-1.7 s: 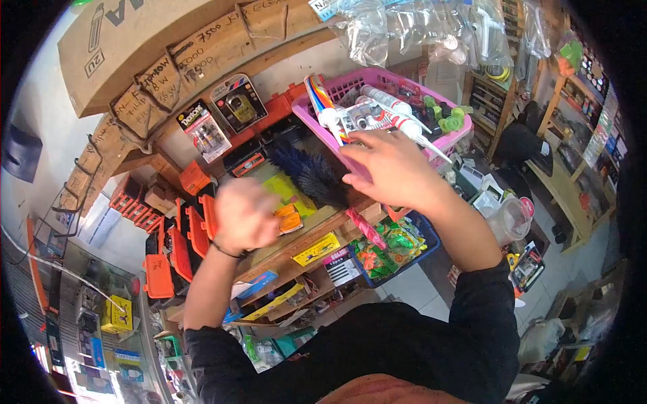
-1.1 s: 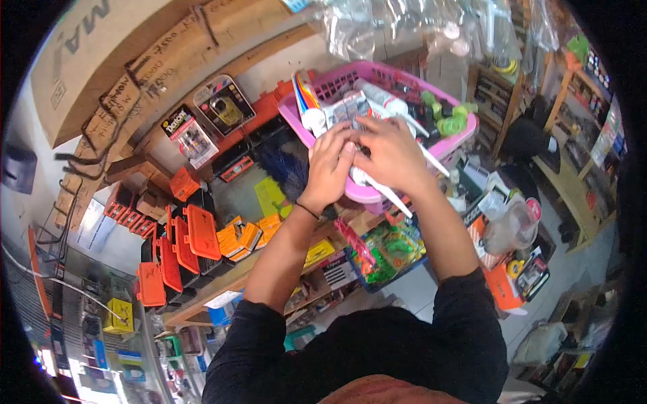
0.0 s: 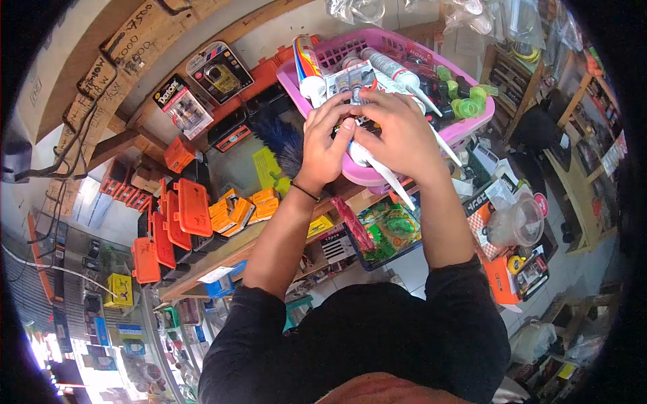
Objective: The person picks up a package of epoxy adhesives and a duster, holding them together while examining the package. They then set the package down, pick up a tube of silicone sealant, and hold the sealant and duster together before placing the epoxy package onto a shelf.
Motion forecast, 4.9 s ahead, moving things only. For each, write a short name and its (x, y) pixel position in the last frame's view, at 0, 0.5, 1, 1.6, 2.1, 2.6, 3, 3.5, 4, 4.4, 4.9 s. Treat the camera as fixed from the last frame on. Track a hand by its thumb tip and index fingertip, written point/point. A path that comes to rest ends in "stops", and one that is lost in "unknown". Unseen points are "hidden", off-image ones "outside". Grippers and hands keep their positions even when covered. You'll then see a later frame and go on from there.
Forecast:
Dextone epoxy adhesive package: (355, 91) (361, 90) (357, 97) (349, 111) (346, 272) (302, 323) (292, 306) (300, 305) (286, 301) (285, 295) (281, 283)
dark feather duster with pink handle: (285, 143) (285, 143) (285, 143) (285, 143) (285, 143) (285, 143) (285, 143) (302, 174) (309, 206) (326, 195) (313, 311)
left hand: (353, 123)/(355, 111) (348, 129)/(352, 112) (343, 126)/(348, 111) (340, 188)/(333, 155) (306, 297)/(315, 289) (295, 325)/(315, 310) (289, 318)/(294, 296) (273, 298)/(306, 287) (266, 297)/(293, 285) (263, 293)/(293, 281) (274, 292)/(294, 281)
right hand: (362, 128)/(363, 108) (377, 136)/(355, 116) (376, 125)/(359, 115) (381, 119)/(378, 106) (424, 260)/(435, 257) (310, 281)/(302, 281) (362, 245)/(351, 253) (354, 225)/(340, 230) (336, 282)/(330, 275) (344, 249)/(343, 253) (370, 307)/(385, 305)

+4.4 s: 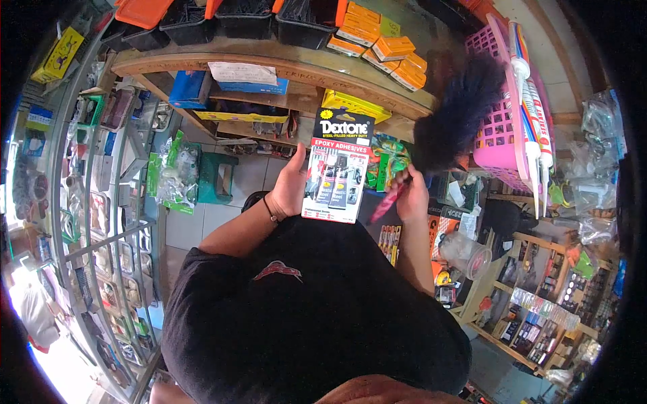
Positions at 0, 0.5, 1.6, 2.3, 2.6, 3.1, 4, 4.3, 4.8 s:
Dextone epoxy adhesive package: (338, 167) (335, 148) (335, 153) (306, 166) (336, 146) (308, 164) (298, 165) (330, 133) (300, 170)
dark feather duster with pink handle: (452, 121) (329, 201) (332, 185) (343, 176) (329, 184) (347, 172) (340, 174) (329, 179) (343, 174)
left hand: (299, 142)/(345, 155) (304, 150)/(338, 155) (289, 155)/(325, 150) (291, 149)/(331, 145) (291, 151)/(328, 147) (294, 142)/(334, 142) (287, 149)/(326, 144) stops
right hand: (411, 168)/(405, 170) (381, 234)/(386, 239) (363, 242)/(368, 254) (368, 237)/(368, 253) (366, 239)/(367, 255) (365, 240)/(363, 253) (366, 239)/(367, 255) stops

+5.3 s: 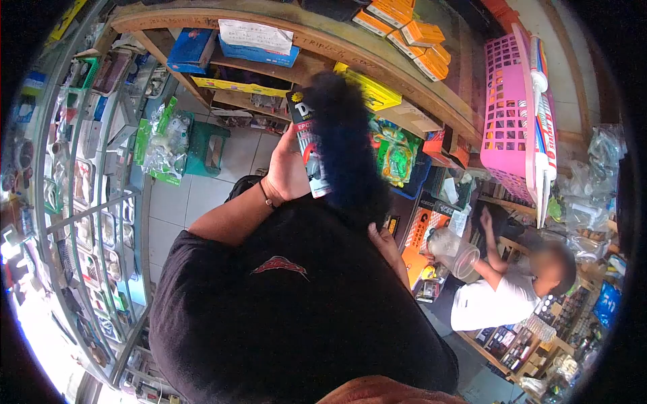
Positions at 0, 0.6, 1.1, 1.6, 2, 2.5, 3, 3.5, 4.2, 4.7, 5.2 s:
Dextone epoxy adhesive package: (308, 144) (343, 120) (340, 117) (311, 142) (335, 116) (311, 140) (326, 133) (364, 99) (421, 122) (433, 133) (436, 117)
dark feather duster with pink handle: (349, 157) (333, 166) (332, 165) (356, 154) (327, 167) (359, 156) (322, 177) (348, 158) (369, 177) (422, 161) (380, 162)
left hand: (293, 123)/(334, 123) (296, 123)/(335, 123) (292, 126)/(333, 124) (290, 121)/(331, 122) (288, 127)/(325, 122) (285, 124)/(327, 124) (296, 134)/(329, 137) (317, 126)/(354, 126) (382, 120)/(411, 128) (419, 94)/(450, 117) (405, 120)/(425, 124)
right hand: (370, 222)/(365, 244) (368, 226)/(364, 242) (367, 228)/(360, 236) (370, 224)/(359, 230) (364, 231)/(356, 234) (369, 224)/(359, 227) (366, 230)/(360, 238) (386, 216)/(377, 226) (401, 231)/(393, 246) (410, 226)/(400, 247) (394, 231)/(386, 248)

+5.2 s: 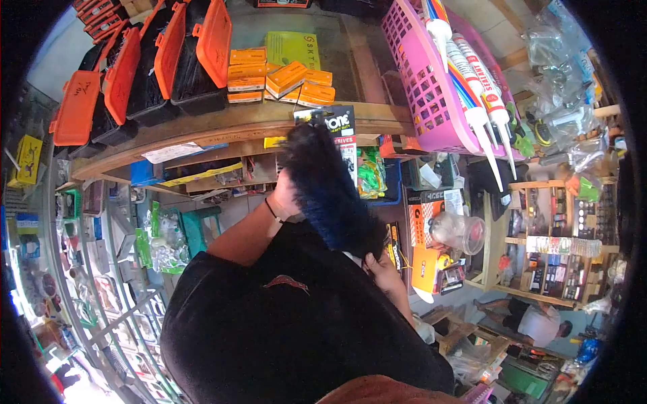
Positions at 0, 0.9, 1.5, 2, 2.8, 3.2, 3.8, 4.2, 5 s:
Dextone epoxy adhesive package: (341, 143) (338, 160) (336, 157) (331, 166) (325, 178) (320, 182) (321, 184) (337, 180) (353, 166)
dark feather duster with pink handle: (331, 197) (326, 200) (328, 201) (347, 196) (367, 194) (360, 198) (364, 200) (354, 207) (340, 205)
left hand: (309, 167)/(336, 154) (314, 156)/(342, 157) (302, 149)/(338, 153) (312, 158)/(341, 160) (313, 159)/(346, 163) (314, 167)/(345, 174) (311, 164)/(342, 168) (323, 165)/(354, 170) (319, 166)/(352, 172)
right hand: (368, 253)/(369, 269) (355, 258)/(351, 260) (355, 258)/(354, 269) (357, 261)/(358, 257) (362, 260)/(353, 271) (357, 263)/(350, 276) (360, 266)/(352, 280) (363, 267)/(356, 277) (357, 266)/(350, 278)

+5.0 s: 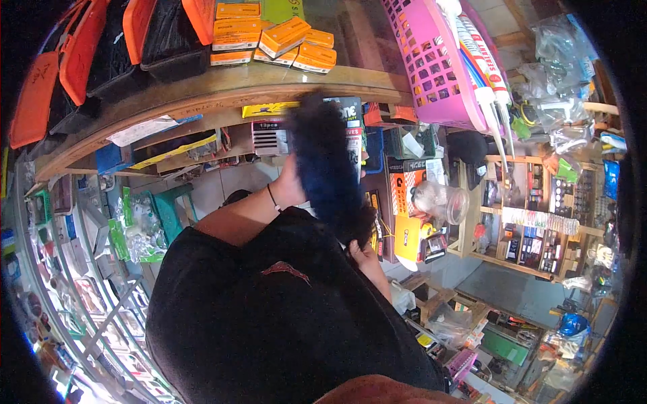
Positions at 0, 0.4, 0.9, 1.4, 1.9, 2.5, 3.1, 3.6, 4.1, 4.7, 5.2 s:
Dextone epoxy adhesive package: (350, 136) (318, 151) (335, 139) (315, 151) (347, 132) (349, 139) (371, 120) (333, 136) (349, 117) (373, 90) (406, 64)
dark feather duster with pink handle: (330, 177) (361, 165) (312, 187) (355, 170) (330, 174) (329, 184) (341, 164) (350, 162) (363, 149) (390, 139) (357, 130)
left hand: (312, 136)/(348, 143) (302, 129)/(334, 137) (318, 137)/(349, 145) (300, 131)/(338, 136) (307, 128)/(349, 142) (316, 135)/(355, 147) (322, 111)/(357, 119) (323, 102)/(358, 112) (351, 71)/(389, 91) (375, 37)/(405, 75) (364, 31)/(399, 67)
right hand: (351, 241)/(343, 253) (356, 238)/(346, 251) (352, 241)/(345, 253) (355, 238)/(347, 252) (354, 237)/(348, 249) (359, 242)/(353, 258) (369, 229)/(367, 252) (365, 228)/(367, 248) (362, 220)/(362, 242) (362, 211)/(353, 237) (361, 212)/(355, 235)

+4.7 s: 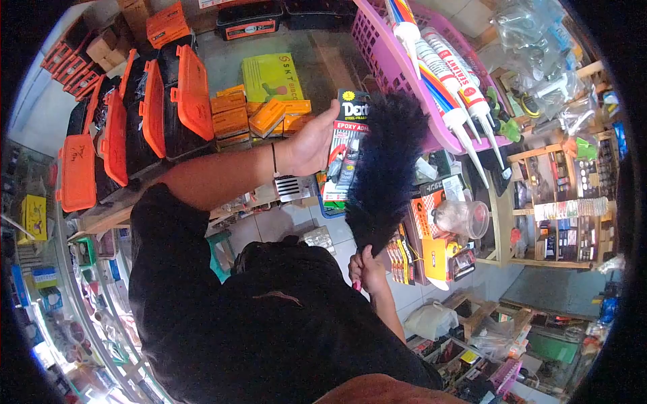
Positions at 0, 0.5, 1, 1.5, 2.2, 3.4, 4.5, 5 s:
Dextone epoxy adhesive package: (347, 146) (371, 114) (329, 146) (338, 147) (326, 147) (330, 146) (366, 117) (330, 145)
dark feather duster with pink handle: (384, 177) (353, 176) (366, 171) (379, 175) (365, 175) (371, 169) (339, 169) (373, 167)
left hand: (337, 99)/(374, 124) (329, 96)/(367, 118) (319, 95)/(364, 119) (317, 95)/(364, 125) (320, 98)/(363, 121) (319, 100)/(360, 120) (308, 91)/(366, 116) (313, 96)/(362, 122)

